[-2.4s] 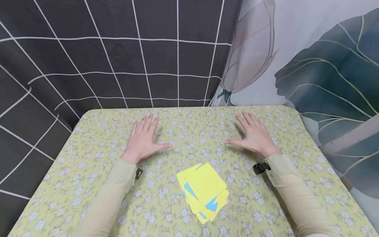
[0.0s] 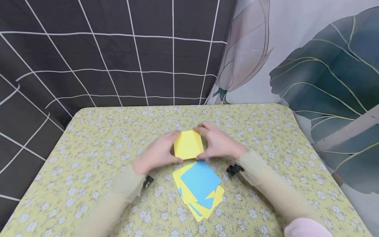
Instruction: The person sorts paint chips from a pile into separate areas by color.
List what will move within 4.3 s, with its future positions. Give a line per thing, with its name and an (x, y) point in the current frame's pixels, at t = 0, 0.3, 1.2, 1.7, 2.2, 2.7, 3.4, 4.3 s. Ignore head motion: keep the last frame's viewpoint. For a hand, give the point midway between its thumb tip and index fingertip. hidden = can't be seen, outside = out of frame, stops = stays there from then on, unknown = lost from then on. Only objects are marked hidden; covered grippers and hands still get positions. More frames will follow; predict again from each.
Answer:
yellow paint chip: (188, 145) (173, 129) stops
blue paint chip: (201, 181) (201, 181) (201, 181) (201, 181) (202, 182) (202, 180) (208, 138) (208, 132)
left hand: (184, 147) (169, 131) (181, 148) (195, 176) (199, 184) (200, 183) (203, 139) (204, 133)
right hand: (196, 144) (181, 130) (195, 140) (209, 164) (208, 176) (208, 177) (214, 138) (215, 132)

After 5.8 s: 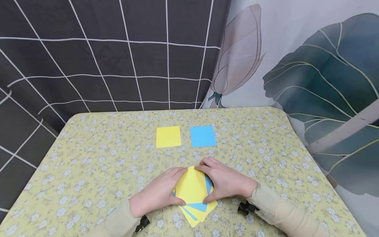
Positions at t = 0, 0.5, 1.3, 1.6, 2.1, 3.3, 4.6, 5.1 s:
yellow paint chip: (191, 186) (191, 185) (176, 144) (169, 130) (168, 137) stops
blue paint chip: (200, 207) (200, 207) (200, 207) (200, 207) (200, 207) (193, 189) (203, 150) (205, 132)
left hand: (189, 187) (189, 187) (174, 147) (166, 130) (166, 137) (191, 187) (198, 149) (201, 132)
right hand: (200, 186) (200, 184) (186, 145) (178, 130) (177, 136) (203, 182) (209, 151) (211, 133)

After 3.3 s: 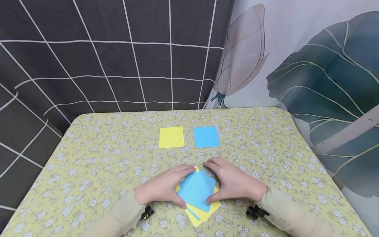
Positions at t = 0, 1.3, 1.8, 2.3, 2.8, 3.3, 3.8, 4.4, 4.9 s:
blue paint chip: (196, 190) (208, 151) (208, 133) (208, 136) stops
yellow paint chip: (202, 192) (202, 192) (202, 192) (202, 192) (202, 192) (202, 192) (202, 192) (202, 188) (200, 184)
left hand: (194, 187) (201, 150) (204, 133) (204, 137) (203, 143) (201, 165) (201, 188) (199, 186) (198, 183)
right hand: (206, 183) (213, 151) (214, 133) (213, 136) (212, 140) (215, 152) (213, 174) (209, 192) (209, 186)

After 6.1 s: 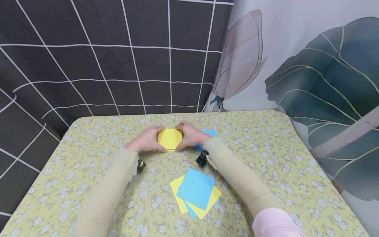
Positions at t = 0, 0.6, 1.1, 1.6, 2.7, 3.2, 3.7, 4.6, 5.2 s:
blue paint chip: (196, 188) (196, 188) (196, 188) (197, 189) (202, 159) (207, 132) (206, 140) stops
left hand: (167, 139) (174, 146) (191, 173) (194, 186) (198, 159) (204, 132) (203, 140) (199, 151) (203, 183)
right hand: (177, 139) (184, 139) (202, 163) (205, 186) (210, 161) (216, 132) (214, 139) (215, 146) (213, 167)

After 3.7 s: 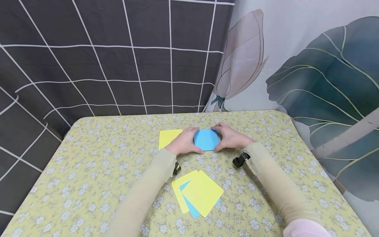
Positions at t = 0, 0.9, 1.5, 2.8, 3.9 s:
yellow paint chip: (203, 193) (203, 193) (203, 193) (201, 188) (172, 137)
left hand: (204, 140) (200, 151) (204, 183) (200, 189) (169, 137)
right hand: (215, 139) (216, 146) (214, 167) (209, 185) (181, 136)

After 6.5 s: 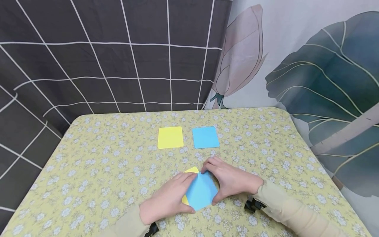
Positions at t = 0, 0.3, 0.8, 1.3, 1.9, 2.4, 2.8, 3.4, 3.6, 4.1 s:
blue paint chip: (201, 191) (202, 191) (203, 184) (206, 149) (206, 136) stops
yellow paint chip: (191, 170) (191, 170) (191, 170) (191, 170) (191, 170) (191, 170) (191, 170) (191, 186) stops
left hand: (199, 194) (198, 193) (199, 186) (201, 149) (203, 136) (202, 137) (196, 146) (190, 184) (190, 189) (190, 189)
right hand: (208, 189) (208, 189) (209, 184) (214, 148) (213, 136) (213, 137) (209, 145) (202, 171) (199, 179) (199, 185)

